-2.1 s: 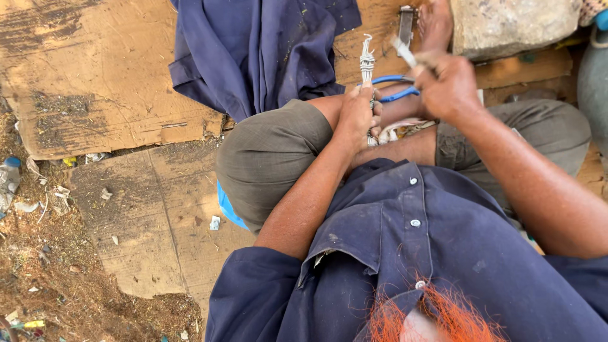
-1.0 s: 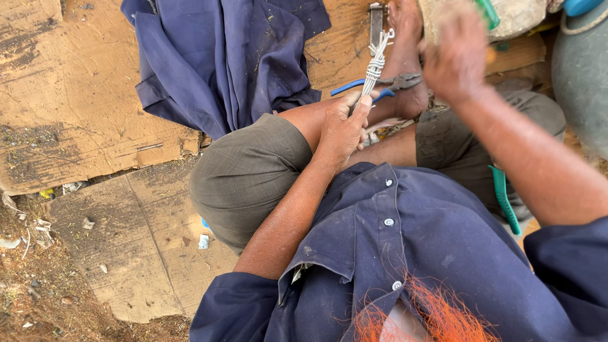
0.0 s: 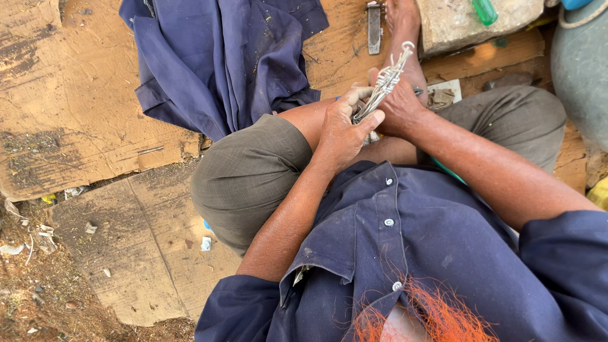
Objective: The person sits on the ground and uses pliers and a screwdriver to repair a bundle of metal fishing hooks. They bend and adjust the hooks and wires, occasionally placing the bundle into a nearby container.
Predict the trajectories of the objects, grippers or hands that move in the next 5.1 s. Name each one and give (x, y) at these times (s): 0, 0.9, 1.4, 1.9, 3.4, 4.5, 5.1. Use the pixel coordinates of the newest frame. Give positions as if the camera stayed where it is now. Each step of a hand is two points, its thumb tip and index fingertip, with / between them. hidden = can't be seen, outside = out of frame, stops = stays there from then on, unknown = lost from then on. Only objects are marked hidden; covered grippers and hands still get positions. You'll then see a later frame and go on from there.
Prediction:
bundle of metal wire hooks: (382, 90) (380, 83) (369, 84) (367, 94) (366, 89) (371, 90) (377, 94)
blue-handled pliers: (416, 91) (403, 100) (407, 90) (405, 101) (420, 86) (413, 80) (413, 80)
teal-handled pliers: (447, 170) (447, 170) (447, 170) (447, 170) (447, 170) (434, 143) (467, 151)
left hand: (381, 113)/(379, 95) (372, 101)/(373, 74) (356, 90)/(370, 76) (361, 97)/(380, 92) (370, 104)/(364, 88) (369, 106)/(366, 82) (372, 111)/(372, 87)
right hand: (367, 111)/(363, 92) (387, 134)/(388, 109) (407, 105)/(417, 81) (403, 101)/(404, 107) (417, 110)/(436, 99) (439, 158)/(439, 145) (447, 173)/(430, 155)

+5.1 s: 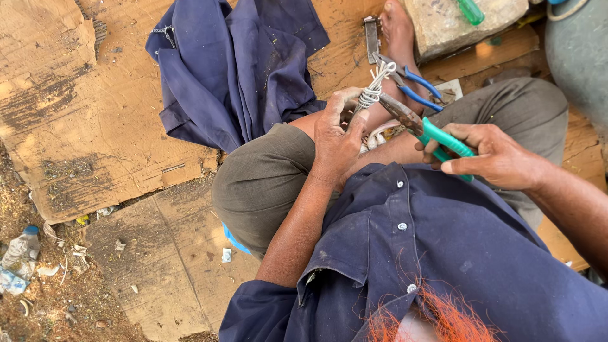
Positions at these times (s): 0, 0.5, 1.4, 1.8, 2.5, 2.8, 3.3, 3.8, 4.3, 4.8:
bundle of metal wire hooks: (369, 98) (375, 102) (384, 116) (379, 103) (390, 96) (387, 97) (371, 94) (392, 103) (395, 109) (371, 87)
teal-handled pliers: (429, 133) (432, 135) (437, 138) (424, 133) (457, 114) outside (454, 82) (445, 139) (449, 142) (457, 163)
left hand: (365, 114)/(363, 91) (368, 118)/(368, 94) (380, 132)/(377, 127) (371, 120)/(360, 118) (384, 119)/(378, 121) (381, 112)/(387, 124) (363, 111)/(378, 121) (379, 122)/(384, 127) (383, 126)/(378, 126) (362, 104)/(357, 109)
right hand: (445, 168)/(427, 152) (448, 169)/(434, 159) (447, 167)/(453, 156) (430, 166)/(441, 161) (457, 144)/(466, 136) outside (450, 113)/(447, 116) (453, 171)/(444, 168) (453, 176)/(459, 172) (463, 196)/(468, 193)

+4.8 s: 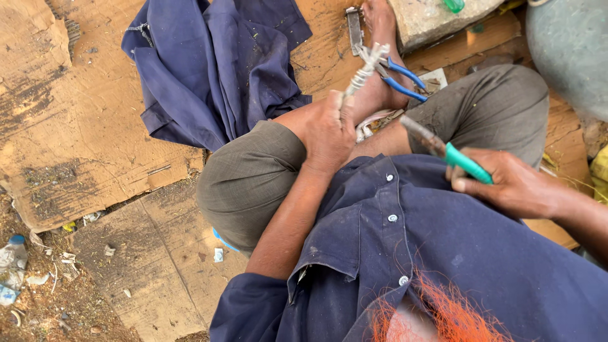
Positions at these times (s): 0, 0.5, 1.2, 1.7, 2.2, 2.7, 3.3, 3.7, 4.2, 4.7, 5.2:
bundle of metal wire hooks: (358, 80) (387, 88) (395, 96) (390, 107) (388, 101) (393, 98) (392, 98) (389, 102) (383, 99) stops
teal-handled pliers: (447, 153) (431, 135) (442, 136) (442, 138) (443, 136) (439, 135) (435, 134) (432, 135) (427, 130) (426, 112) (434, 129)
left hand: (350, 97)/(345, 102) (376, 109)/(373, 98) (381, 114)/(380, 95) (382, 122)/(375, 109) (373, 121)/(376, 102) (379, 114)/(378, 105) (377, 116)/(371, 109) (375, 117)/(367, 111) (370, 112)/(358, 120) (370, 108)/(371, 123) (367, 108)/(370, 124)
right hand: (454, 186)/(458, 183) (444, 164)/(443, 174) (460, 162)/(450, 173) (454, 167)/(450, 172) (454, 166)/(446, 167) (458, 160)/(439, 164) (448, 152)/(441, 165) (444, 155)/(431, 157) (436, 159)/(430, 155) (445, 140)/(445, 119) (442, 159)/(441, 150)

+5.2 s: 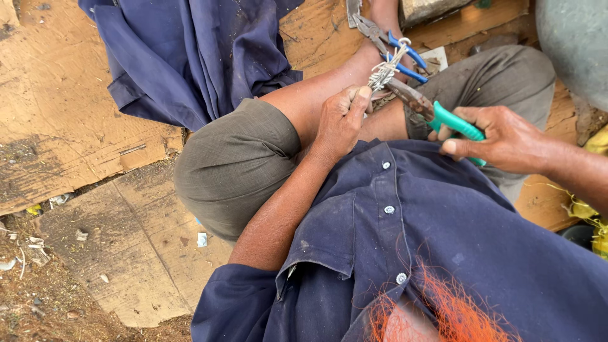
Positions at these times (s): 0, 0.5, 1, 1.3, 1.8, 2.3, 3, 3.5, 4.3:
bundle of metal wire hooks: (382, 75) (383, 76) (380, 77) (374, 79) (369, 75) (372, 79) (373, 81) (372, 81) (371, 74)
teal-handled pliers: (435, 115) (434, 117) (426, 115) (420, 112) (413, 111) (417, 108) (416, 110) (415, 108) (415, 115)
left hand: (366, 90)/(368, 108) (370, 91)/(365, 102) (370, 93)/(364, 108) (369, 96)/(358, 105) (363, 93)/(356, 101) (365, 94)/(355, 104) (362, 94)/(359, 108) (361, 95)/(363, 107) (359, 89)/(362, 117)
right hand: (442, 147)/(441, 137) (444, 148)/(436, 138) (435, 142)/(429, 138) (433, 131)/(425, 138) (420, 133)/(418, 133) (426, 125)/(425, 125) (427, 145)/(431, 128) (430, 144)/(437, 124) (421, 152)/(416, 133)

